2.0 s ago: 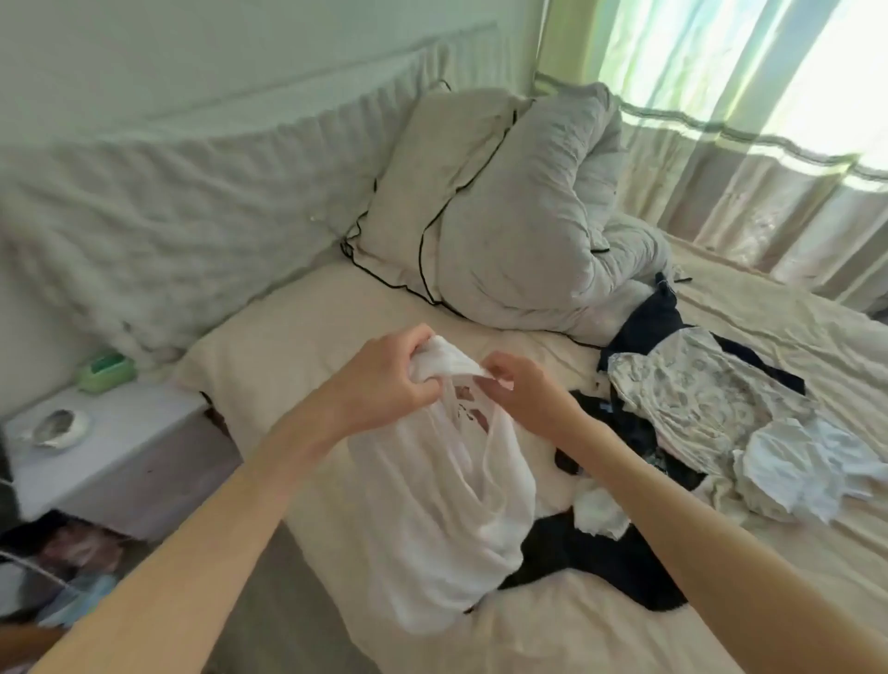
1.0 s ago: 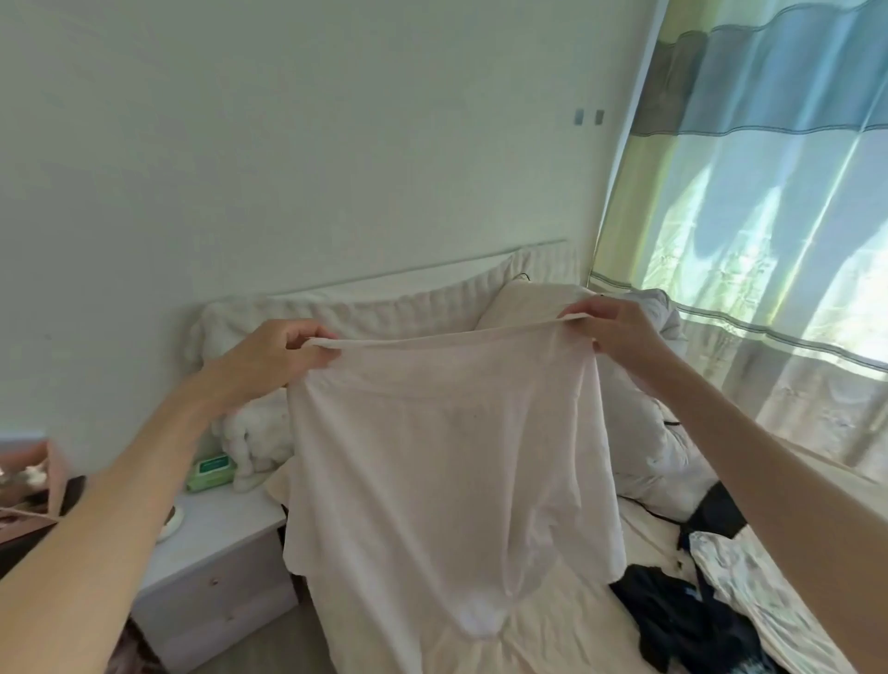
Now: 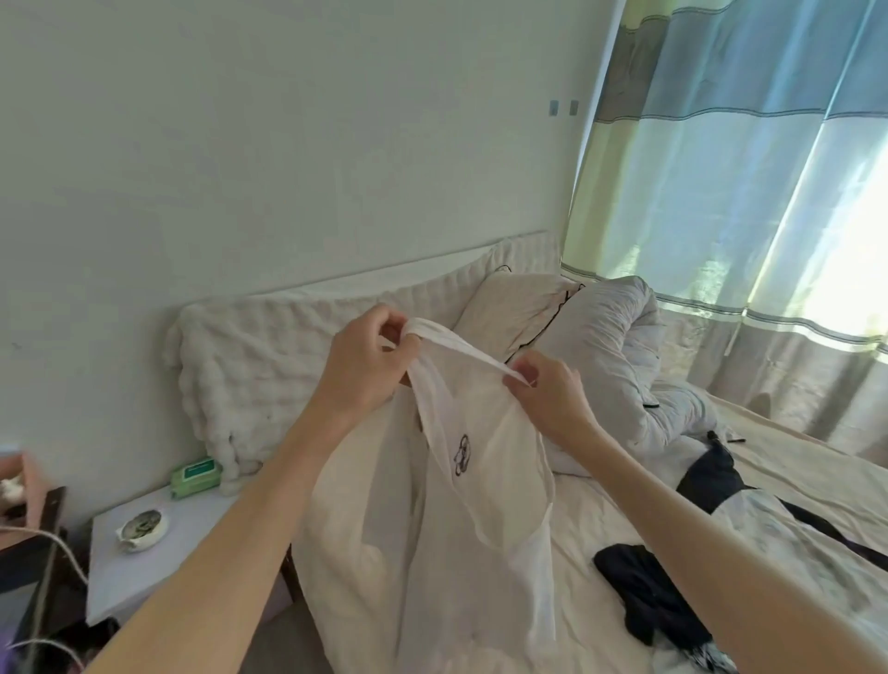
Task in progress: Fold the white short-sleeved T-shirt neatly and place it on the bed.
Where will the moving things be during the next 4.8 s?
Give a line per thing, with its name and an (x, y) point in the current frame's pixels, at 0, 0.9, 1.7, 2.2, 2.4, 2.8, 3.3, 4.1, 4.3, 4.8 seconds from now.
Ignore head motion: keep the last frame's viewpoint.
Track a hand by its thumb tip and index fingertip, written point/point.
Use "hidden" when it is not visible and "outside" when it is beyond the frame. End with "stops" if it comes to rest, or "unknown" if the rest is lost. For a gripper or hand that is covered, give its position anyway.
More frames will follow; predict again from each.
white T-shirt with bear print: (465, 521) (480, 582) (478, 553) (471, 553) (468, 574) (487, 586) outside outside outside (478, 599)
left hand: (419, 327)/(415, 329) (343, 356)/(354, 358) (335, 344)/(348, 345) (360, 355)/(347, 365) (366, 417)/(352, 387) (358, 404)/(345, 425) (323, 526)/(330, 555) (293, 585)/(272, 611) (356, 536)/(317, 565) (399, 456)/(384, 466)
right hand: (506, 375)/(508, 377) (578, 394)/(554, 390) (563, 352)/(578, 366) (565, 353)/(586, 359) (577, 409)/(560, 388) (587, 383)/(584, 388) (652, 489)/(704, 519) outside (711, 529)/(784, 566) (538, 447)/(559, 462)

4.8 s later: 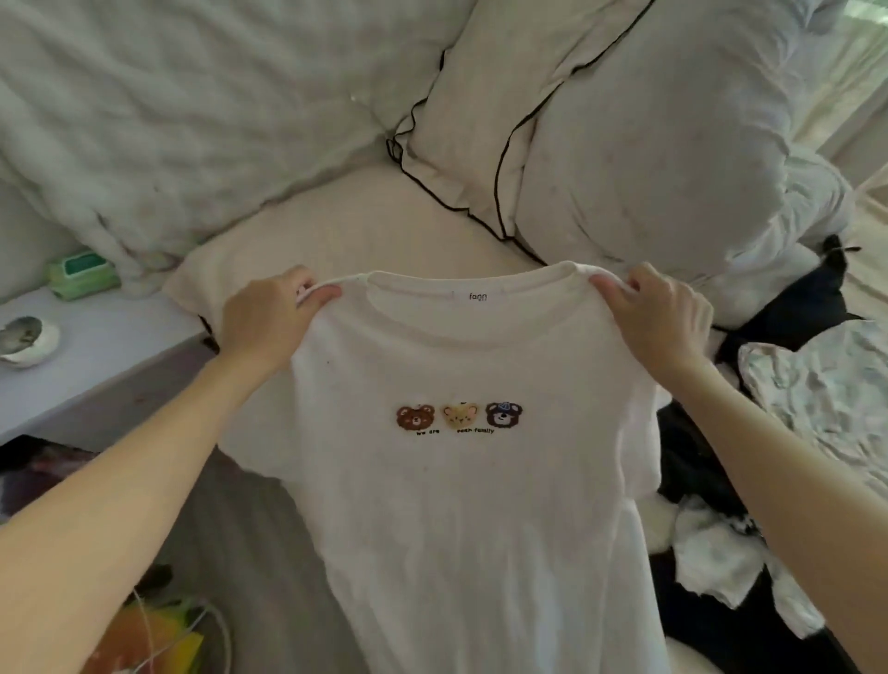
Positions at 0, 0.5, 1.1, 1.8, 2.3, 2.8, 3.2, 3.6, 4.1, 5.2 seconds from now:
white T-shirt with bear print: (469, 507) (464, 503) (466, 507) (461, 532) (461, 537) (460, 538) (468, 551) (467, 541) (468, 538) (473, 559)
left hand: (334, 277)/(308, 295) (356, 505)/(333, 476) (361, 616)/(350, 609) outside outside outside outside outside outside outside
right hand: (602, 267)/(634, 296) (549, 515)/(561, 492) outside outside outside outside outside outside outside outside

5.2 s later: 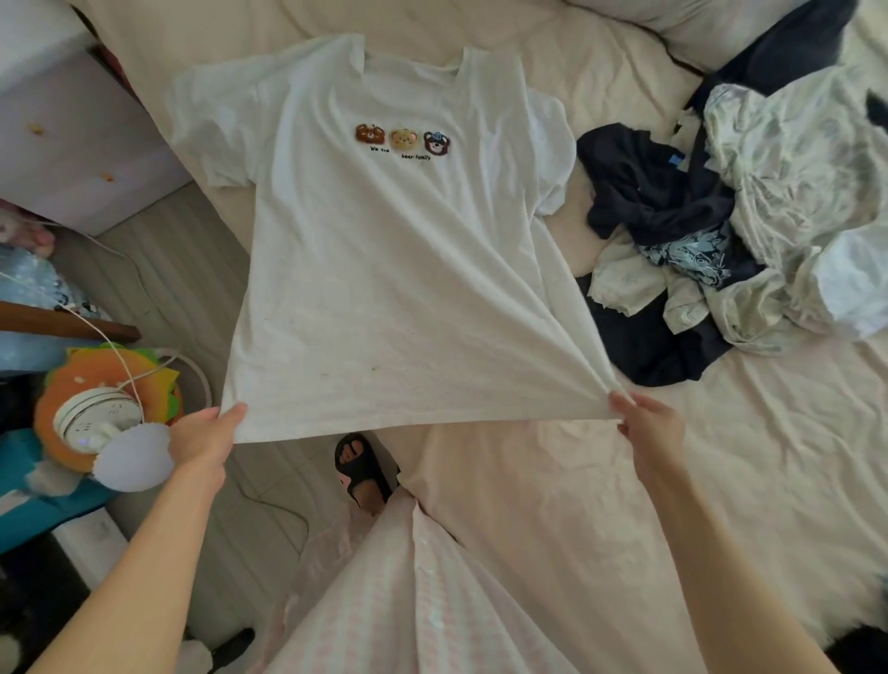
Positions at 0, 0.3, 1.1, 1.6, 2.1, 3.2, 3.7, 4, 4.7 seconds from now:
white T-shirt with bear print: (402, 250) (412, 251) (420, 262) (425, 278) (426, 278) (423, 273) (432, 270) (432, 270) (422, 242)
left hand: (242, 399)/(227, 409) (190, 379)/(187, 389) (222, 401)/(206, 402) (226, 437)/(228, 434) (237, 438)/(222, 444) (180, 427)/(181, 432) (273, 409)/(279, 410) (265, 307)/(276, 307) (226, 155)/(246, 166)
right hand: (615, 385)/(613, 389) (691, 376)/(682, 380) (695, 415)/(692, 413) (677, 435)/(683, 434) (660, 437)/(669, 436) (690, 423)/(681, 431) (535, 344)/(554, 332) (416, 253)/(432, 232) (347, 52)/(353, 49)

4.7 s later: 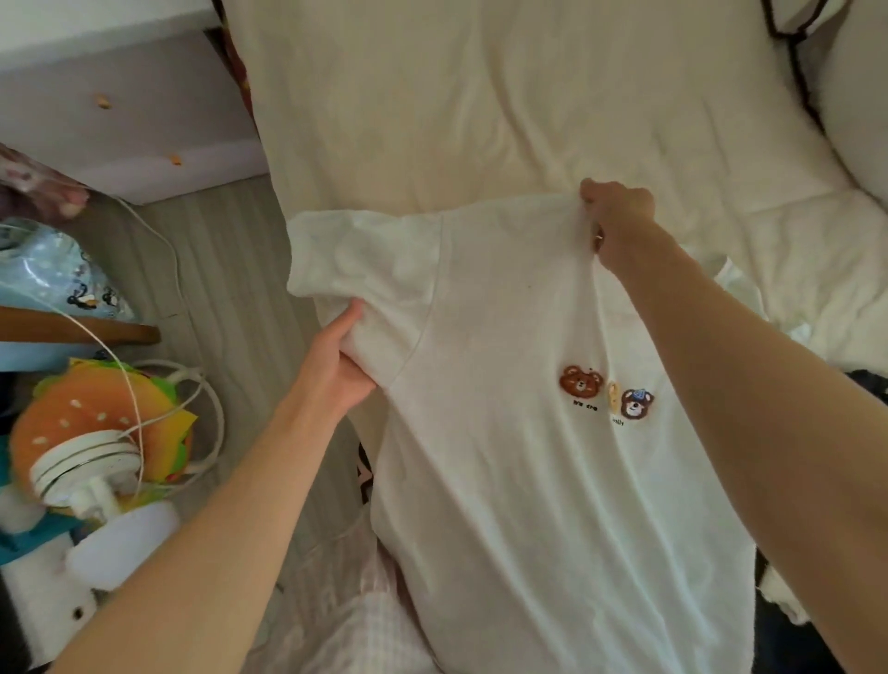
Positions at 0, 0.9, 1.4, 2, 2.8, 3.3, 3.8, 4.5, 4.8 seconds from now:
white T-shirt with bear print: (569, 445) (574, 463) (575, 456) (577, 467) (572, 457) (575, 455) (571, 451) (578, 460) (578, 460)
left hand: (371, 298)/(384, 296) (511, 408)/(515, 392) (411, 362)/(416, 382) (421, 401)/(432, 398) (452, 423)/(457, 402) (391, 396)/(379, 388) (417, 391)/(414, 386) (488, 432)/(505, 421) (561, 285)/(596, 263)
right hand: (574, 190)/(591, 199) (677, 323)/(635, 327) (451, 226)/(485, 247) (560, 264)/(582, 304) (554, 319)/(560, 329) (521, 250)/(542, 222) (571, 407)/(590, 357) (634, 440)/(647, 408) (771, 336)/(791, 320)

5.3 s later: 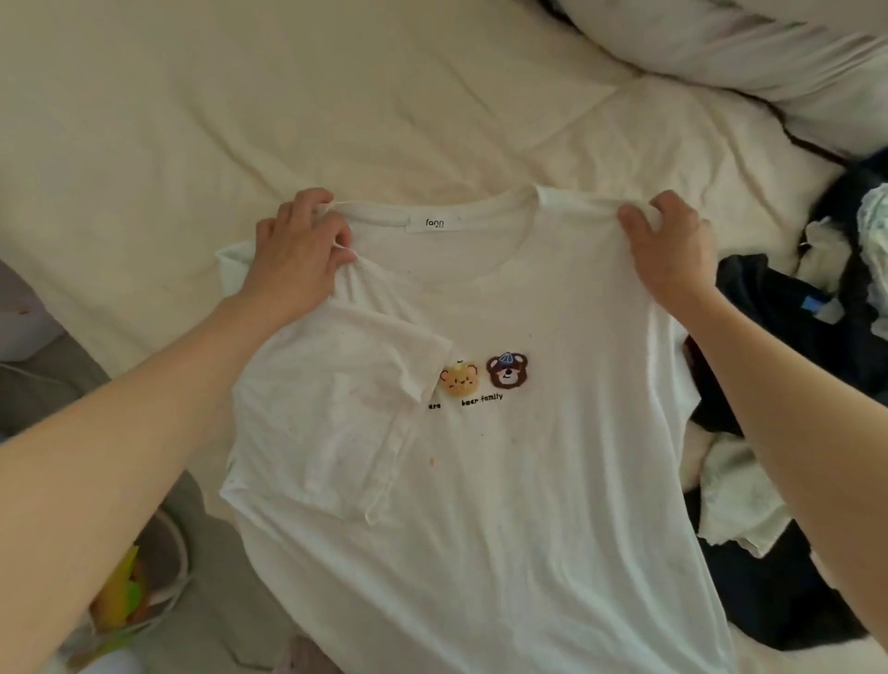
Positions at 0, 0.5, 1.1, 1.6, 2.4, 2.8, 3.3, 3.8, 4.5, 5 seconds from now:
white T-shirt with bear print: (465, 452) (459, 452) (471, 463) (467, 466) (465, 479) (465, 472) (475, 464) (463, 458) (472, 460) (474, 458)
left hand: (346, 249)/(337, 240) (485, 388)/(495, 346) (482, 353)/(492, 346) (566, 310)/(516, 275) (422, 343)/(438, 345) (549, 304)/(520, 314) (624, 275)/(593, 247) (491, 403)/(501, 372) (467, 349)/(474, 339) (491, 333)/(485, 315)
right hand: (635, 197)/(648, 216) (723, 330)/(709, 336) (655, 393)/(648, 382) (604, 400)/(625, 386) (607, 492)/(596, 496) (620, 434)/(612, 433) (669, 429)/(631, 436) (562, 431)/(588, 426) (595, 481)/(600, 495) (608, 483)/(609, 501)

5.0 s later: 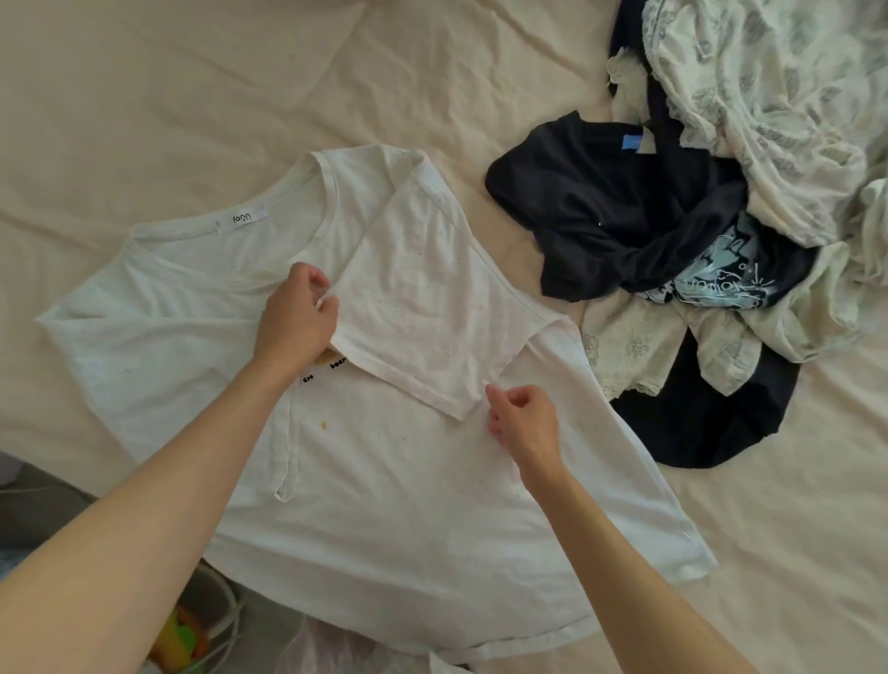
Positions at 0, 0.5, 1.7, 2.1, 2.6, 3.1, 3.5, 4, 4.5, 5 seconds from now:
white T-shirt with bear print: (372, 410) (374, 412) (395, 413) (383, 427) (378, 471) (382, 492) (375, 488) (390, 555) (309, 399) (315, 323)
left hand: (328, 293)/(321, 278) (449, 244)/(450, 190) (215, 517)/(174, 503) (274, 616)/(270, 606) outside outside outside outside outside (87, 445)/(72, 437)
right hand: (490, 385)/(497, 400) (480, 365)/(493, 317) (396, 584)/(394, 529) (431, 612)/(418, 557) (551, 664)/(548, 630) (637, 619)/(643, 622) (687, 570)/(675, 569) (759, 553)/(764, 556) (629, 142)/(609, 147) (483, 238)/(486, 235)

